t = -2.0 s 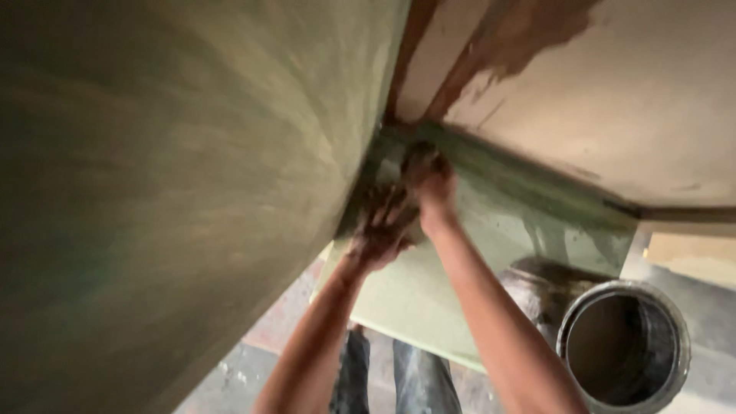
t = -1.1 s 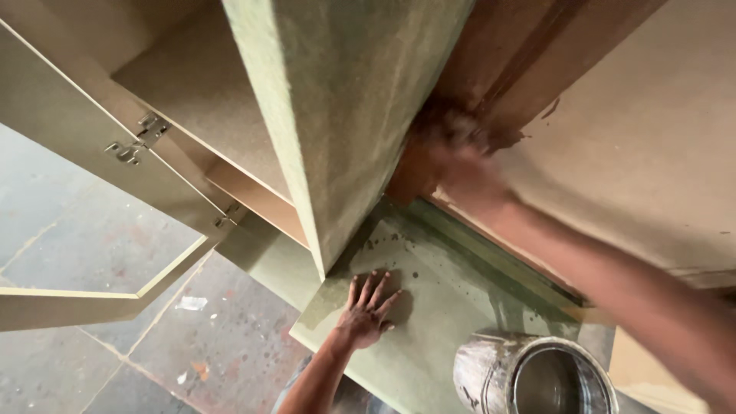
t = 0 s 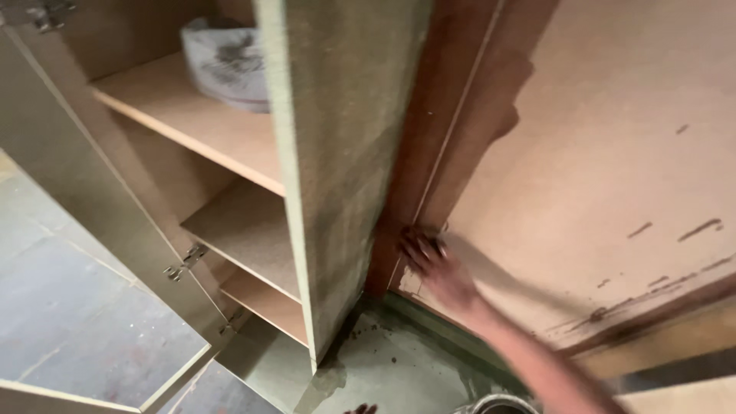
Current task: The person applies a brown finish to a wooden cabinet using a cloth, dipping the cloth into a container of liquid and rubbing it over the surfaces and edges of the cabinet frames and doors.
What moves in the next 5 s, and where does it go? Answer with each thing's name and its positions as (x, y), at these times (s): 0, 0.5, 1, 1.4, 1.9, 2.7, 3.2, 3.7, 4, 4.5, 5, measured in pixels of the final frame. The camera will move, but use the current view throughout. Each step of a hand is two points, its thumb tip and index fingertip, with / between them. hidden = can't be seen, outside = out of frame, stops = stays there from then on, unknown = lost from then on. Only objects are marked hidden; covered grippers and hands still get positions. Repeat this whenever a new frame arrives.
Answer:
stain-soaked cloth: (419, 241) outside outside outside outside outside outside outside outside outside hidden
metal can of brown finish: (500, 406) outside outside outside outside outside outside outside (467, 405) stops
left hand: (389, 397)/(387, 371) outside/(426, 394) outside outside outside outside outside/(396, 413) outside (372, 377)/(387, 376) (639, 108)/(696, 79) (681, 91)/outside
right hand: (428, 272)/(405, 245) outside/(500, 406) outside/(470, 412) outside outside outside outside outside outside outside unknown

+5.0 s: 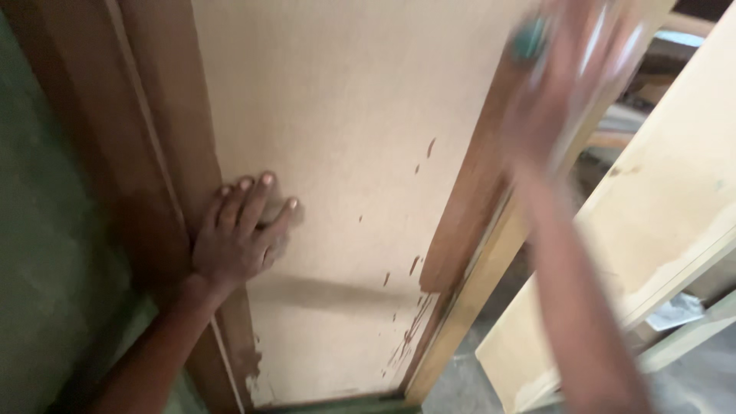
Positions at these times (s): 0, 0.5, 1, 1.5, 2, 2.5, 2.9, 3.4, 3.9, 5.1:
stain-soaked cloth: (546, 40) (457, 186) outside outside outside (255, 280) (260, 349) outside (263, 354) (392, 396)
left hand: (288, 229)/(293, 200) (285, 206)/(283, 172) outside outside (193, 57)/(178, 10) (189, 262)/(176, 246) (163, 314)/(148, 291) outside outside outside
right hand: (546, 81)/(550, 39) (451, 211)/(449, 174) outside outside outside (283, 266)/(255, 262) (299, 249)/(281, 253) outside (274, 394)/(256, 393) (390, 379)/(389, 388)

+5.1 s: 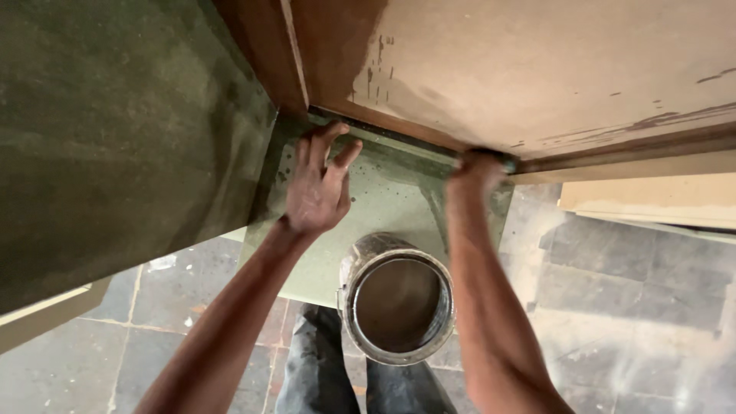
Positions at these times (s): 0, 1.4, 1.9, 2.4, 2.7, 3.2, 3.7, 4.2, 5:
stain-soaked cloth: (489, 161) (539, 181) (526, 198) (510, 219) (406, 297) (412, 289) (400, 284) (408, 281) (425, 326)
left hand: (337, 164)/(354, 142) (419, 128)/(451, 115) (510, 41)/(562, 32) (415, 179)/(451, 165) (382, 239)/(421, 214) (381, 249)/(414, 221) (378, 251)/(415, 235) (372, 253)/(410, 235) (376, 262)/(411, 241)
right hand: (496, 143)/(491, 153) (546, 163)/(575, 164) outside (521, 229)/(521, 213) (405, 303)/(404, 285) (428, 290)/(425, 269) (407, 282)/(406, 265) (387, 283)/(409, 282) (426, 349)/(405, 319)

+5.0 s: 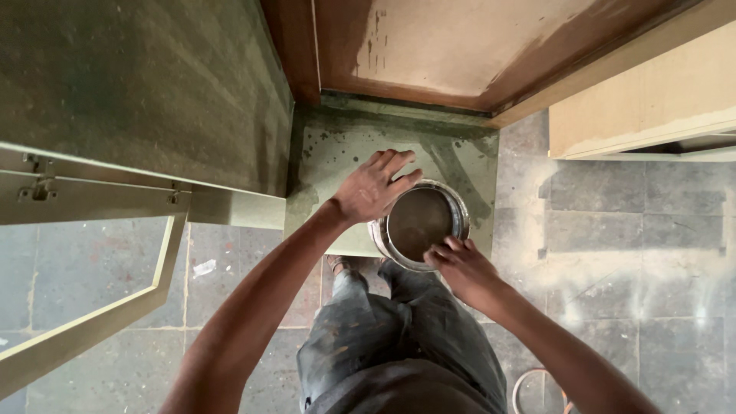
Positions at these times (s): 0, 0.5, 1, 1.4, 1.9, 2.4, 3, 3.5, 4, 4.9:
stain-soaked cloth: (443, 251) (476, 255) outside (518, 67) (540, 36) hidden hidden outside (478, 54) hidden
left hand: (392, 200)/(419, 171) (401, 191)/(433, 167) (467, 40)/(512, 13) outside (452, 36)/(471, 21) outside outside outside outside outside
right hand: (447, 270)/(425, 248) (492, 250)/(482, 242) outside (505, 81)/(488, 61) (515, 60)/(513, 40) outside unknown

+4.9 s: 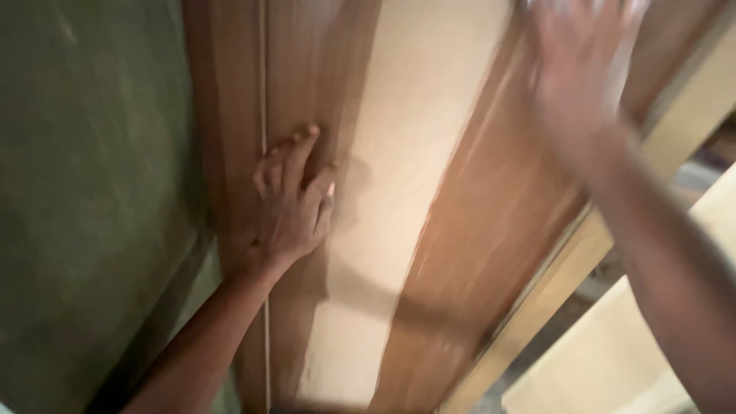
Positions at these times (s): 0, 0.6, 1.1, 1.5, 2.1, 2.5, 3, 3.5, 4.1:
stain-soaked cloth: hidden outside (409, 397) (408, 394) (459, 65) (476, 53) outside outside outside
left hand: (330, 190)/(334, 171) (303, 315)/(307, 307) (301, 376)/(305, 362) (314, 359)/(323, 340) (316, 237)/(315, 221) (289, 239)/(287, 222) outside outside outside

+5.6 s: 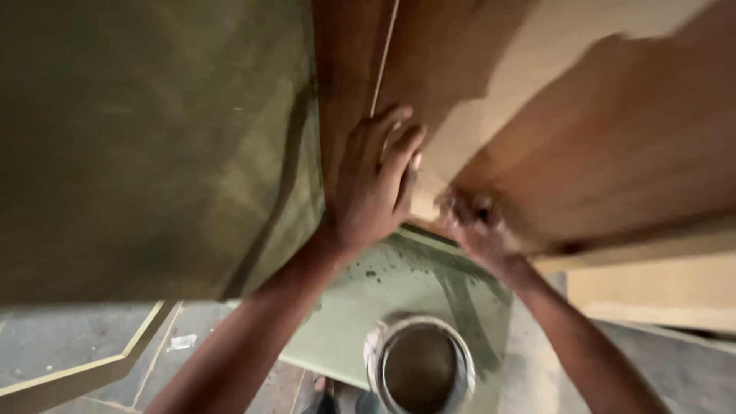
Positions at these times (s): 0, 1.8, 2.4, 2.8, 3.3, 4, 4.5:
stain-soaked cloth: (469, 210) hidden (466, 138) (461, 164) (454, 198) (449, 204) (438, 151)
left hand: (414, 152)/(419, 120) outside (406, 37)/outside (405, 69)/(438, 10) (381, 139)/(391, 100) (361, 221)/(370, 189) (358, 226)/(368, 204)

